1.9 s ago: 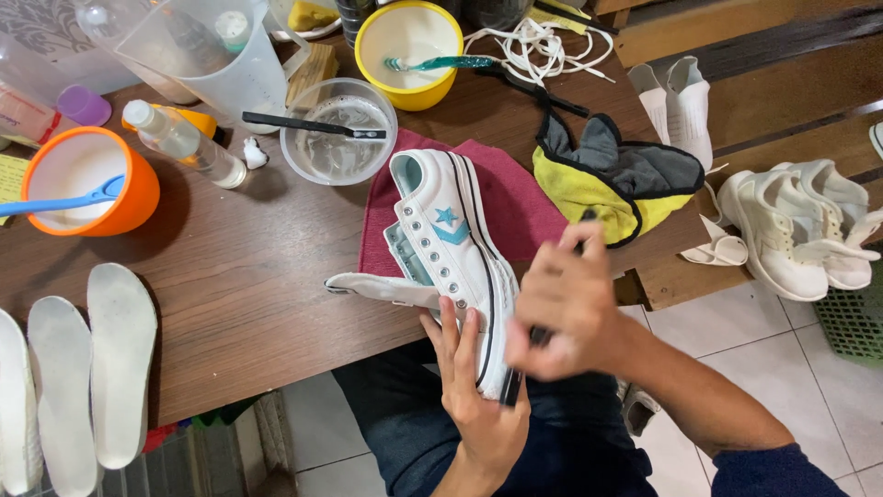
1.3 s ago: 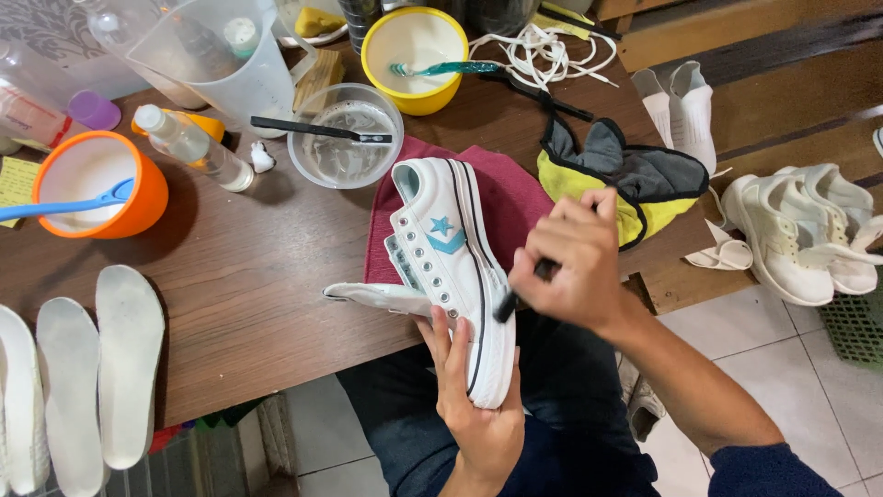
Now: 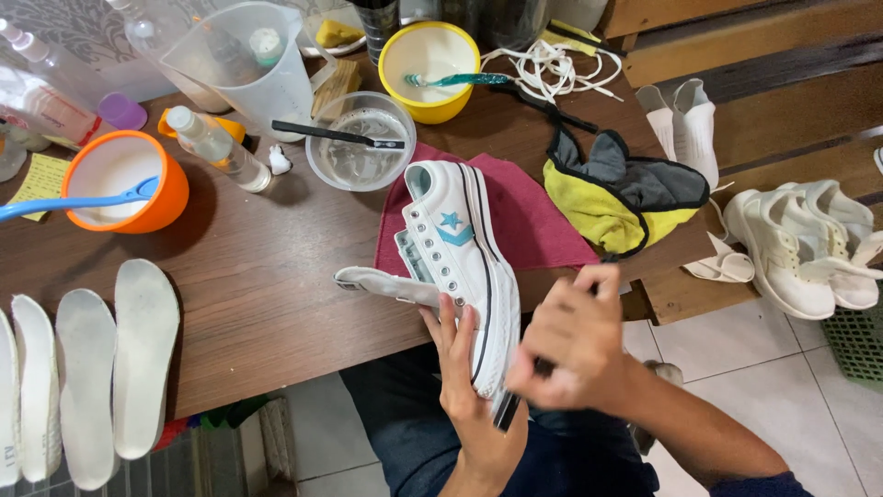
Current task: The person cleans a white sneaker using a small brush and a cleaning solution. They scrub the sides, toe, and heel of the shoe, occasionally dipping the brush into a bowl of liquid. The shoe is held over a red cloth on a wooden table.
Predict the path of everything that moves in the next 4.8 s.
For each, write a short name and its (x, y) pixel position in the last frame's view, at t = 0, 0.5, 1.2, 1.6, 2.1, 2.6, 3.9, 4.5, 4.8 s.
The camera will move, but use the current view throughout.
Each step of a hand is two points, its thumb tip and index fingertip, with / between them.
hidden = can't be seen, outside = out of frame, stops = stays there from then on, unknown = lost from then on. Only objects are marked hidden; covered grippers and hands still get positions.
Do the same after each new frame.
white sneaker with blue star logo: (462, 269) (467, 270) (482, 264) (487, 263) (489, 264) (471, 275) (457, 285) (466, 279) (481, 274)
small black scrubbing brush: (541, 367) (582, 300) (589, 344) (599, 325) (611, 329) (583, 243) (544, 312) (565, 335) (595, 330)
left hand: (509, 362)/(467, 311) (529, 355)/(486, 323) (533, 352)/(505, 319) (511, 346)/(509, 329) (542, 341)/(508, 330) (529, 359)/(480, 344) (510, 381)/(467, 372) (503, 365)/(489, 360) (536, 346)/(507, 339)
right hand: (525, 342)/(541, 360) (567, 266)/(588, 294) (564, 309)/(588, 333) (575, 291)/(593, 311) (585, 293)/(607, 317) (562, 215)/(581, 245) (518, 287)/(544, 314) (539, 302)/(568, 337) (572, 294)/(598, 335)

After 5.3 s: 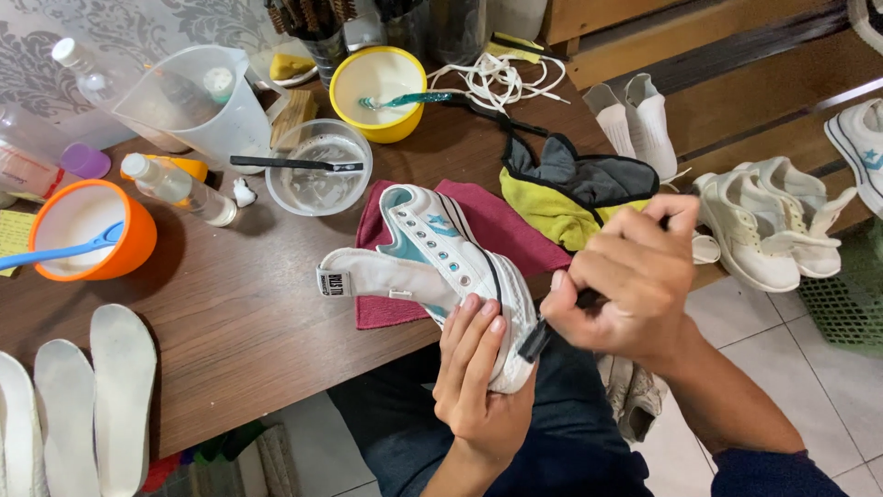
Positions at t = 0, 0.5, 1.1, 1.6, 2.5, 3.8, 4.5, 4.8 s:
white sneaker with blue star logo: (458, 280) (472, 269) (465, 273) (462, 272) (466, 276) (442, 289) (423, 295) (431, 293)
small black scrubbing brush: (582, 300) (602, 278) (584, 253) (571, 285) (569, 331) (542, 245) (622, 247) (582, 236)
left hand: (529, 337)/(502, 324) (545, 326)/(514, 319) (550, 327)/(505, 325) (536, 332)/(501, 326) (518, 344)/(497, 324) (513, 356)/(460, 350) (494, 322)/(411, 291) (503, 308)/(453, 268)
right hand: (565, 263)/(588, 294) (585, 246)/(596, 273) (560, 223)/(582, 259) (547, 263)/(566, 287) (544, 318)/(566, 339) (520, 221)/(540, 251) (596, 204)/(630, 250) (548, 199)/(586, 245)

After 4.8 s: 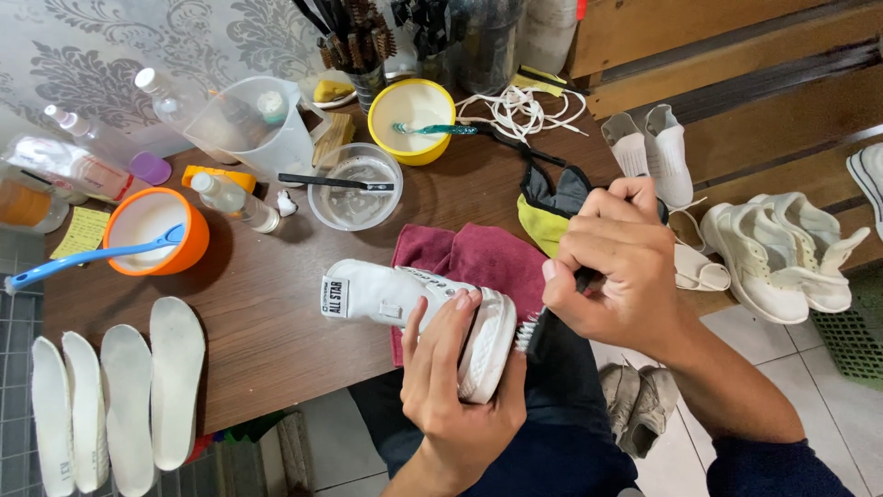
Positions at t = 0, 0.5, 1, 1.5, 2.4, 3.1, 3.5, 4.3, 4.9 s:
white sneaker with blue star logo: (448, 320) (460, 303) (445, 290) (434, 277) (425, 279) (431, 283) (430, 286) (422, 286) (422, 290)
small black scrubbing brush: (577, 283) (581, 263) (556, 266) (542, 261) (519, 285) (545, 227) (532, 257) (512, 296) (526, 260)
left hand: (508, 337)/(468, 301) (534, 319)/(495, 305) (515, 307)/(477, 284) (516, 299)/(474, 242) (493, 316)/(455, 256) (512, 307)/(470, 258) (524, 317)/(480, 265) (499, 316)/(472, 263) (505, 330)/(466, 273)
right hand: (550, 251)/(580, 290) (558, 226)/(587, 261) (530, 228)/(562, 258) (523, 228)/(545, 245) (505, 249)/(534, 266) (528, 190)/(552, 220) (514, 226)/(542, 248) (490, 270)/(520, 284) (506, 229)/(537, 250)

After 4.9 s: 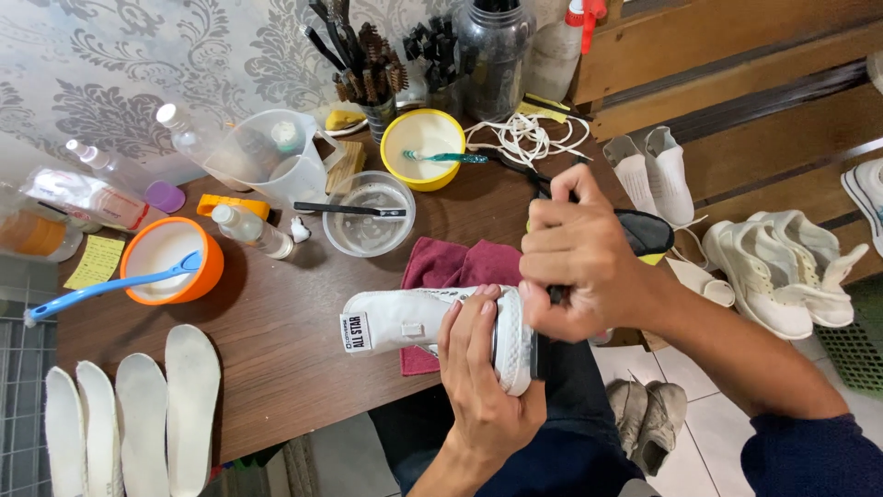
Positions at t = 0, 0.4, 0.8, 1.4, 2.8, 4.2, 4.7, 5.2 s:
small black scrubbing brush: (552, 297) (546, 253) (543, 243) (542, 236) (565, 312) (584, 271) (583, 222) (551, 289)
left hand: (531, 364)/(491, 307) (530, 344)/(486, 307) (524, 358)/(477, 323) (523, 357)/(472, 322) (530, 354)/(484, 291) (544, 338)/(500, 288) (535, 341)/(488, 298) (526, 352)/(475, 307)
right hand: (532, 266)/(562, 287) (517, 228)/(555, 254) (514, 233)/(550, 257) (521, 219)/(557, 240) (544, 298)/(570, 314) (561, 242)/(577, 261) (569, 187)/(595, 216) (527, 257)/(551, 277)

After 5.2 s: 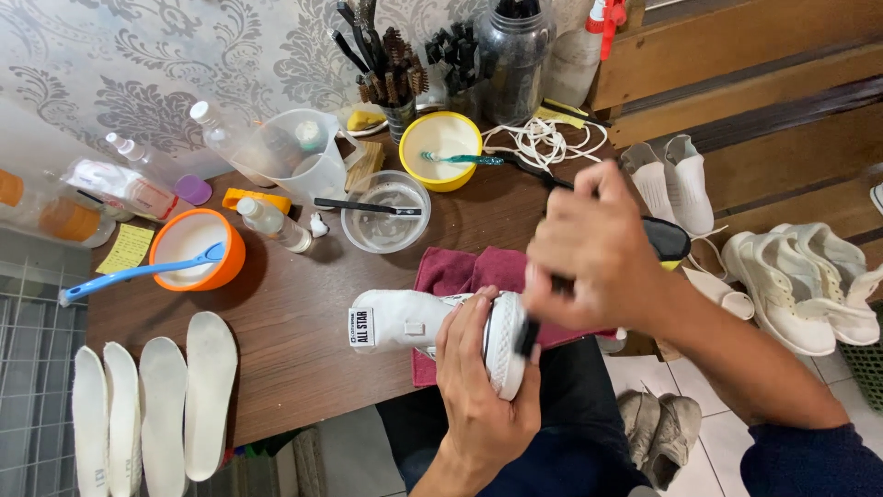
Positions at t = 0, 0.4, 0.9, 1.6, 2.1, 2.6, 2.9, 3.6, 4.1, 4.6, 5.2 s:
white sneaker with blue star logo: (446, 327) (417, 380) (357, 427) (415, 343) (449, 348) (452, 346) (453, 344) (451, 344) (452, 343) (445, 348) (440, 347)
small black scrubbing brush: (559, 286) (513, 201) (429, 211) (460, 205) (578, 274) (566, 260) (563, 261) (557, 255) (556, 254) (539, 299) (531, 292)
left hand: (532, 347)/(484, 302) (458, 407)/(392, 410) (420, 432)/(360, 404) (477, 335)/(449, 297) (526, 328)/(507, 284) (516, 342)/(495, 285) (515, 343)/(500, 283) (513, 347)/(505, 287) (515, 345)/(504, 285) (515, 349)/(501, 287) (508, 336)/(485, 284)
right hand: (537, 254)/(560, 275) (516, 187)/(522, 220) (422, 213)/(411, 207) (446, 202)/(442, 204) (560, 255)/(580, 284) (550, 246)/(571, 263) (549, 249)/(567, 260) (544, 244)/(555, 263) (543, 244)/(554, 263) (531, 281)/(544, 295) (516, 277)/(534, 290)

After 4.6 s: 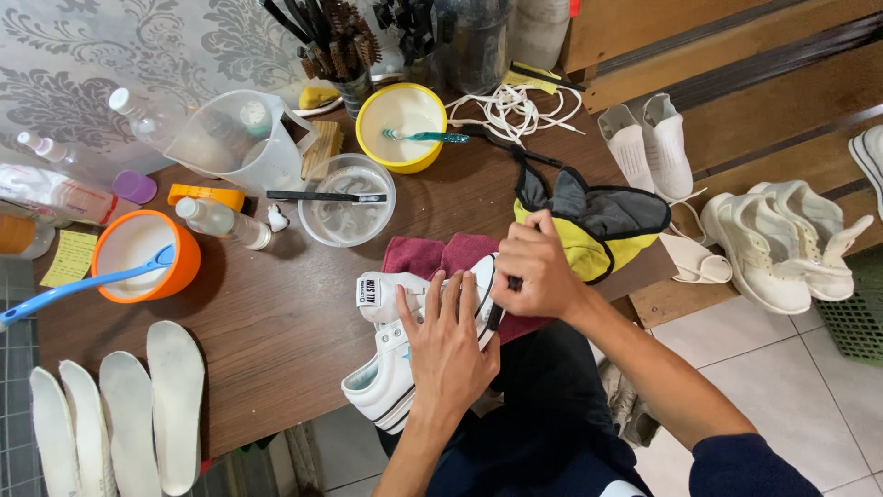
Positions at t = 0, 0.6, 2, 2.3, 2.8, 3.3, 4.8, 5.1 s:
small black scrubbing brush: (512, 286) (503, 278) (530, 261) (532, 255) (511, 295) (537, 253) (525, 245) (527, 238)
left hand: (490, 337)/(471, 275) (483, 324)/(455, 273) (484, 322)/(459, 274) (482, 323)/(458, 273) (479, 330)/(455, 270) (484, 320)/(459, 269) stops
right hand: (502, 267)/(516, 281) (487, 263)/(506, 276) (513, 244)/(528, 264) (520, 237)/(530, 257) (493, 275)/(508, 296) (527, 233)/(539, 253) (510, 227)/(524, 249) (511, 221)/(527, 240)

